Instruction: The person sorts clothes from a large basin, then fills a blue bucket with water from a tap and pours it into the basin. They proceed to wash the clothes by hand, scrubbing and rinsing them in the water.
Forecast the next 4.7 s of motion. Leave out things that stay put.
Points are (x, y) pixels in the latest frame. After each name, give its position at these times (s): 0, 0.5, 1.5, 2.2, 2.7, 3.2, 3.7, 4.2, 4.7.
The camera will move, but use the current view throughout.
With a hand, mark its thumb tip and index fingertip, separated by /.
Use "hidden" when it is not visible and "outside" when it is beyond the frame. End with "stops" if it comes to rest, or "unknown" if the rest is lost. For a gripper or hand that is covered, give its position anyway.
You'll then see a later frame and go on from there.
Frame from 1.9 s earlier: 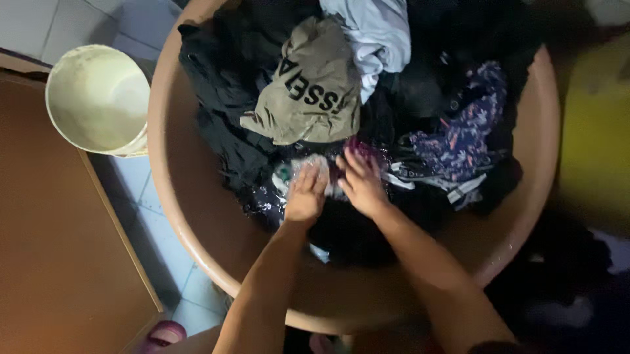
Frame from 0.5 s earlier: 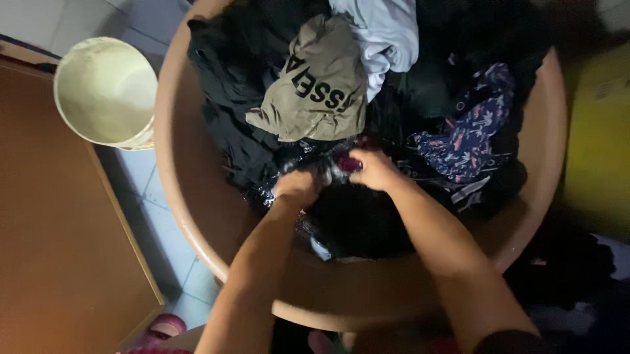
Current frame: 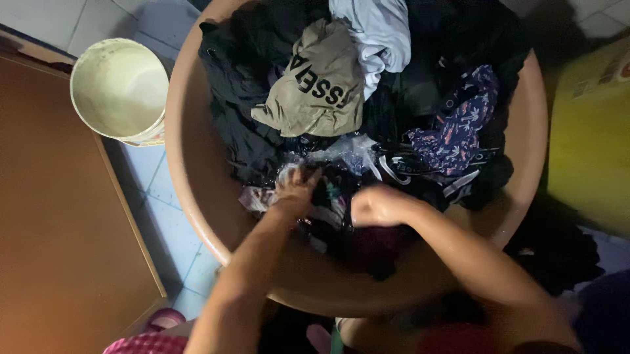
bunch of small wet clothes: (330, 202) (335, 212) (323, 193) (331, 194) (324, 195) (328, 190) (326, 191) (335, 187) (330, 189)
magenta underwear: (376, 241) (376, 241) (376, 241) (376, 241) (376, 241) (354, 201) (339, 173) (341, 179) (336, 183)
grey underwear with green waistband: (333, 197) (331, 199) (323, 161) (332, 167) (318, 167) (349, 163) (329, 148) (353, 153) (342, 149)
left hand: (317, 210)/(319, 171) (311, 207)/(311, 191) (303, 167)/(302, 154) (333, 214)/(327, 192) (322, 229)/(305, 221) (330, 199)/(329, 161) (311, 200)/(297, 182) (324, 192)/(316, 155) (318, 195)/(314, 178)
right hand: (356, 224)/(360, 217) (356, 190)/(352, 184) (332, 166)/(328, 158) (345, 153)/(343, 144) (334, 163)/(331, 153) (363, 232)/(340, 198) (340, 160)/(335, 154) (355, 160)/(355, 143) (345, 178)/(348, 161)

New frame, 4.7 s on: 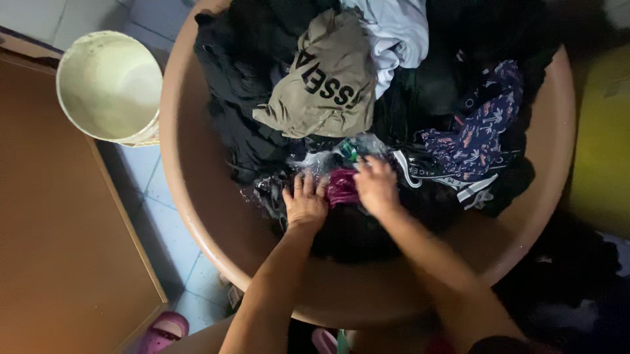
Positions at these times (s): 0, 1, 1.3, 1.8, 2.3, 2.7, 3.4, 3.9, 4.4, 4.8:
bunch of small wet clothes: (337, 192) (335, 195) (337, 194) (338, 190) (338, 187) (334, 189) (337, 191) (338, 192) (334, 184) (342, 178)
black garment with thin white stripes: hidden hidden hidden (386, 222) (361, 207) (357, 219) (350, 214) (352, 227) (373, 215) (375, 217)
magenta underwear: (343, 187) (341, 198) (342, 188) (345, 172) (339, 159) (337, 167) (328, 175) (331, 184) (320, 177) (328, 178)
grey underwear with green waistband: (349, 151) (351, 153) (356, 150) (363, 145) (363, 145) (361, 145) (359, 153) (357, 159) (364, 165) (371, 171)
left hand: (324, 198)/(320, 180) (336, 205)/(330, 177) (327, 173)/(326, 164) (336, 225)/(341, 182) (320, 188)/(320, 183) (347, 206)/(321, 156) (334, 184)/(321, 162) (331, 199)/(324, 182) (349, 220)/(348, 181) (340, 226)/(344, 209)
right hand: (352, 180)/(356, 163) (346, 204)/(343, 182) (350, 156)/(352, 146) (352, 246)/(340, 209) (346, 169)/(350, 159) (338, 181)/(339, 154) (351, 142)/(354, 142) (345, 195)/(343, 174) (356, 166)/(361, 142) (392, 264)/(388, 201)

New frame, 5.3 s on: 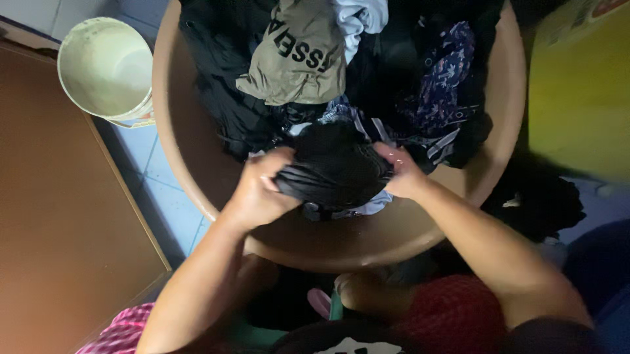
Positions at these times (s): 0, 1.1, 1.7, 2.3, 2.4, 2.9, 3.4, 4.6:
bunch of small wet clothes: (330, 123) (330, 123) (330, 123) (330, 123) (330, 123) (330, 123) (326, 168) (323, 170)
black garment with thin white stripes: (335, 167) (315, 177) (336, 158) (323, 140) (328, 127) (407, 42) (434, 29) (434, 29)
left hand: (300, 197)/(292, 175) (294, 211)/(269, 142) (293, 161)/(292, 141) (290, 136)/(308, 117) (285, 117)/(311, 105) (335, 99)/(330, 85) (298, 177)/(281, 157) (308, 178)/(295, 139)
right hand: (360, 177)/(359, 158) (344, 182)/(340, 165) (403, 190)/(398, 144) (350, 194)/(353, 133) (360, 185)/(357, 136) (455, 72)/(459, 50) (377, 113)/(372, 104) (321, 144)/(321, 134)

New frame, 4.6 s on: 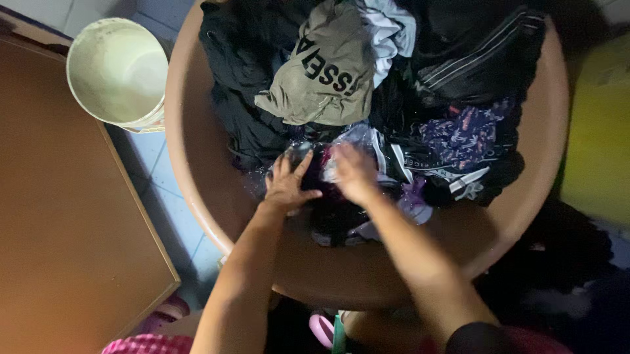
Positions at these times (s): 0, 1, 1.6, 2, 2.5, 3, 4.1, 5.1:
bunch of small wet clothes: (337, 189) (339, 183) (332, 191) (340, 185) (333, 186) (336, 183) (338, 187) (350, 187)
stack of dark and floral boxers with white-edged waistbands: (465, 149) (465, 149) (465, 149) (465, 149) (465, 149) (465, 149) (463, 152) (488, 116)
magenta underwear: (323, 162) (339, 165) (332, 165) (328, 165) (305, 157) (286, 176) (291, 169) (289, 165)
left hand: (321, 198)/(309, 154) (324, 184)/(312, 167) (307, 182)/(306, 170) (314, 192)/(289, 148) (307, 177)/(311, 169) (312, 212)/(313, 201) (323, 215)/(325, 186) (323, 215)/(326, 177)
right hand: (337, 162)/(337, 151) (348, 142)/(348, 134) (314, 180)/(319, 170) (356, 157)/(356, 133) (340, 183)/(327, 170) (375, 182)/(369, 169) (438, 183)/(423, 152) (470, 137)/(494, 108)

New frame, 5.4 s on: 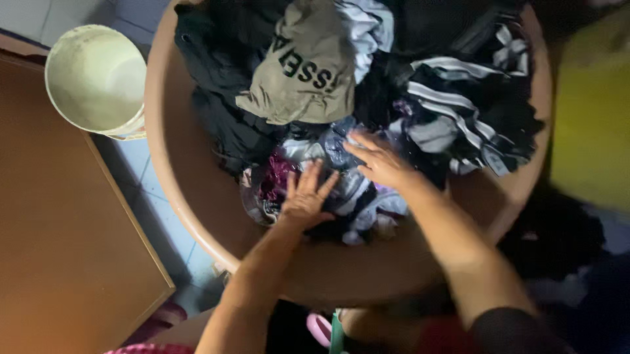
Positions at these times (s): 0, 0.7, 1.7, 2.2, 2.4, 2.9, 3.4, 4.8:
magenta underwear: (278, 175) (278, 175) (278, 175) (278, 175) (278, 175) (288, 189) hidden hidden
left hand: (334, 219)/(336, 169) (320, 183)/(315, 163) (321, 238)/(339, 206) (323, 190)/(334, 171) (312, 214)/(329, 183) (335, 230)/(338, 201) (330, 203)/(323, 161) (292, 165)/(282, 160)
right hand: (357, 167)/(348, 139) (324, 189)/(329, 171) (351, 195)/(343, 180) (361, 211)/(352, 200) (363, 195)/(359, 181) (327, 187)/(320, 165) (332, 168)/(335, 144) (360, 153)/(362, 143)

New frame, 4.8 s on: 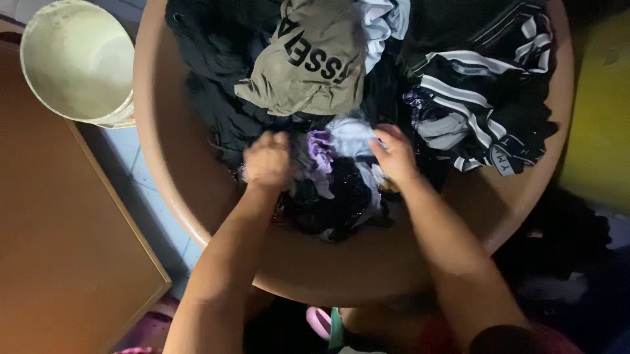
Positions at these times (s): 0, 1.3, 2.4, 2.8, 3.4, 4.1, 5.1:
left hand: (292, 158)/(282, 152) (320, 188)/(316, 149) (319, 183)/(308, 154) (323, 190)/(298, 155) (324, 187)/(297, 179) (340, 201)/(317, 162) (328, 201)/(315, 152)
right hand: (363, 146)/(366, 136) (372, 148)/(383, 122) (324, 158)/(330, 140) (357, 188)/(361, 130) (341, 133)/(327, 122) (340, 159)/(348, 139) (328, 155)/(338, 135)

